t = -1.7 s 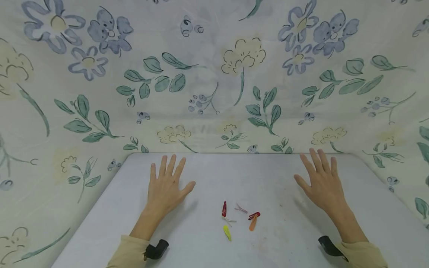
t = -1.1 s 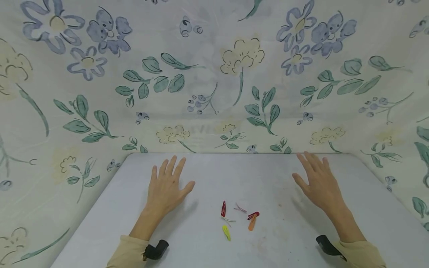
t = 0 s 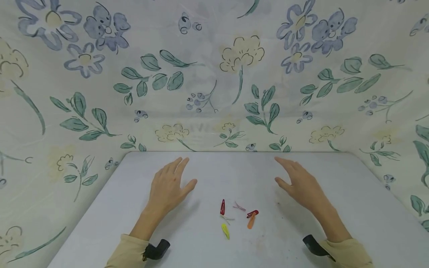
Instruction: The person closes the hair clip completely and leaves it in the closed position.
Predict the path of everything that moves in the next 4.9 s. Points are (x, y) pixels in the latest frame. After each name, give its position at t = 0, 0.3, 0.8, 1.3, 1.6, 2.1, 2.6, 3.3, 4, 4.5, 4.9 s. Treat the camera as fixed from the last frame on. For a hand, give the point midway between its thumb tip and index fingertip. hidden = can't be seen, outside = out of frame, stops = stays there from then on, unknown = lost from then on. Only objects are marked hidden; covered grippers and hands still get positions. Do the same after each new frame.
left hand: (181, 169) (184, 170) (189, 173) (196, 179) (202, 184) (208, 189) (212, 193) (212, 201) (214, 202) (212, 202) (211, 204)
right hand: (264, 169) (258, 171) (252, 173) (244, 177) (240, 178) (229, 190) (221, 200) (217, 209) stops

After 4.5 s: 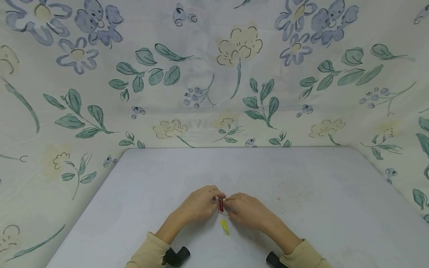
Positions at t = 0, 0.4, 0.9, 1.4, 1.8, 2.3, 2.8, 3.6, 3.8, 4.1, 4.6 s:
red snap hair clip: (221, 205) (222, 205) (225, 201) (227, 197) (228, 193) (228, 187) stops
left hand: (211, 199) (209, 201) (212, 199) (213, 196) (215, 194) (214, 187) stops
right hand: (215, 206) (215, 207) (218, 202) (219, 198) (221, 195) (220, 188) stops

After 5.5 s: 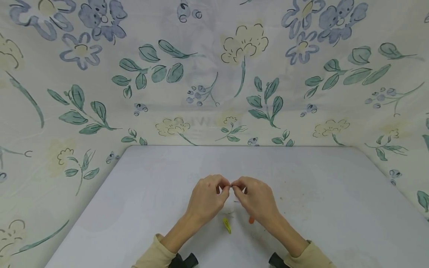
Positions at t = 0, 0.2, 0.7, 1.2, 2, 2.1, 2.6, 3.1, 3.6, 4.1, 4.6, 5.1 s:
red snap hair clip: (231, 186) (230, 185) (230, 183) (231, 183) (229, 172) (230, 172) (229, 175) (229, 180) (230, 183) (231, 183) (235, 184) (235, 184)
left hand: (217, 187) (216, 187) (216, 185) (216, 185) (215, 173) (216, 172) (216, 175) (216, 180) (215, 183) (215, 183) (219, 183) (227, 195)
right hand: (223, 187) (222, 186) (222, 184) (223, 184) (222, 174) (221, 173) (222, 176) (222, 181) (222, 183) (222, 182) (226, 186) (232, 198)

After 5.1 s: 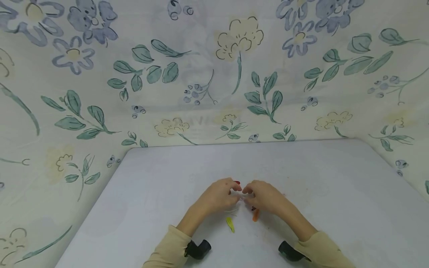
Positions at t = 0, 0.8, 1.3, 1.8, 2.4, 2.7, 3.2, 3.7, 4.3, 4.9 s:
pink snap hair clip: (243, 199) (244, 201) (241, 193) (240, 189) (241, 184) (241, 182) (241, 180) stops
left hand: (228, 194) (228, 200) (226, 192) (225, 187) (226, 184) (225, 183) (225, 180) stops
right hand: (233, 197) (236, 200) (233, 195) (233, 190) (233, 185) (233, 184) (234, 181) stops

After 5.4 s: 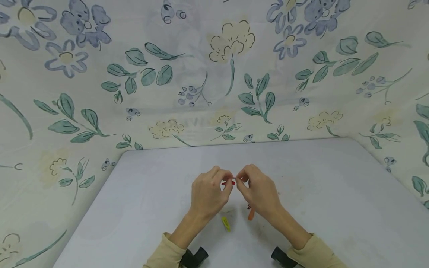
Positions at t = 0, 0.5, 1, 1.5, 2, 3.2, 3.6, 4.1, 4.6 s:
pink snap hair clip: (235, 178) (234, 178) (233, 178) (233, 177) (232, 178) (229, 187) stops
left hand: (219, 178) (219, 178) (218, 177) (218, 177) (217, 178) (215, 186) stops
right hand: (228, 179) (227, 180) (226, 179) (226, 179) (225, 179) (221, 186) (223, 189) stops

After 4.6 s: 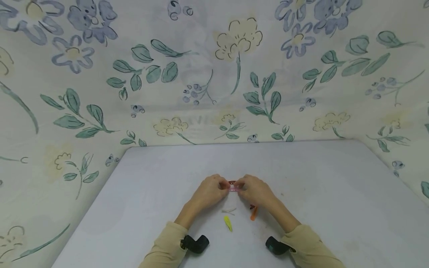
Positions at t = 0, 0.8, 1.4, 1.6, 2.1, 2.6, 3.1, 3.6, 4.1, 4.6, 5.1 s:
orange snap hair clip: (254, 213) (254, 213) (254, 213) (254, 213) (255, 213) (254, 214) (253, 211) (251, 202) (248, 196) (247, 192) (246, 191)
left hand: (218, 188) (222, 189) (234, 193) (237, 195) (240, 207) (239, 212) (239, 210) (239, 202) (234, 194) (234, 190) (232, 187)
right hand: (226, 189) (229, 189) (243, 193) (246, 197) (246, 204) (246, 207) (247, 203) (246, 197) (243, 194) (242, 190) (240, 190)

